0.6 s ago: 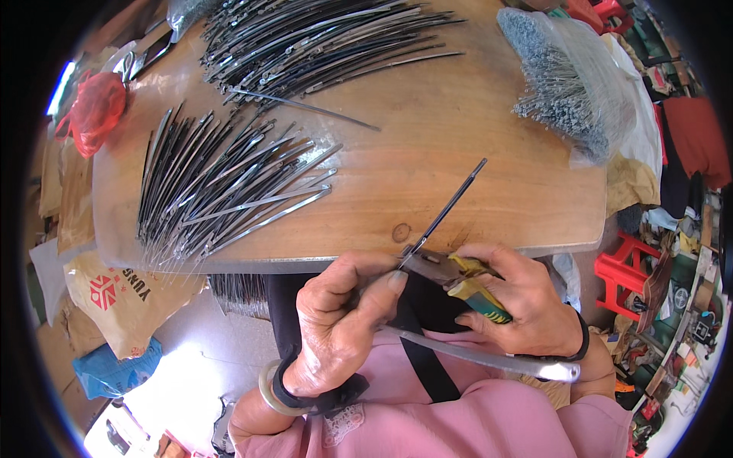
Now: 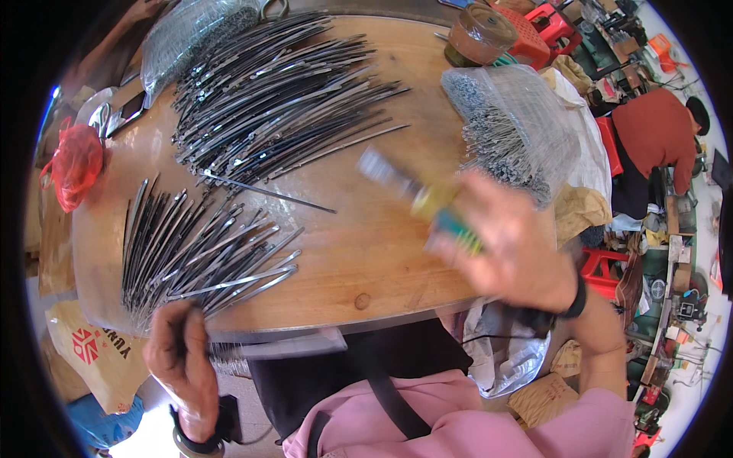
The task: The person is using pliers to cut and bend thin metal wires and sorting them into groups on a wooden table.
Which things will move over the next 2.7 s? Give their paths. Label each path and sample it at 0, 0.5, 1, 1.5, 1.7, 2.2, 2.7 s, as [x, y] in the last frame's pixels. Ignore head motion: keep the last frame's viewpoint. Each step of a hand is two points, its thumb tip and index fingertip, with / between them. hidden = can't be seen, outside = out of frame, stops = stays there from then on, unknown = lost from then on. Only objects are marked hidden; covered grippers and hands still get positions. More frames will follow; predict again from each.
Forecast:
pliers with yellow-green handles: [426, 200] [468, 106] [662, 198] [532, 242] [539, 231] [438, 277] [382, 297]
metal strip assembly with wire: [258, 341] [241, 295] stops
pair of thin metal strips: [273, 194] [267, 194] [251, 97] [277, 227] [342, 275] [358, 296] [347, 276]
thin silver wire: hidden hidden hidden hidden [433, 324] [399, 328] [381, 335]
left hand: [192, 316]/[193, 308] [196, 219]/[196, 208] [203, 165]/[199, 160] [283, 346]/[269, 295] [366, 354]/[369, 332] [367, 361]/[366, 357] [365, 368]/[370, 360]
right hand: [441, 250]/[437, 215] [522, 150]/[513, 122] [623, 209]/[636, 202] [539, 298]/[522, 292] [513, 291]/[508, 271] [452, 300]/[457, 282] [433, 312]/[419, 296]

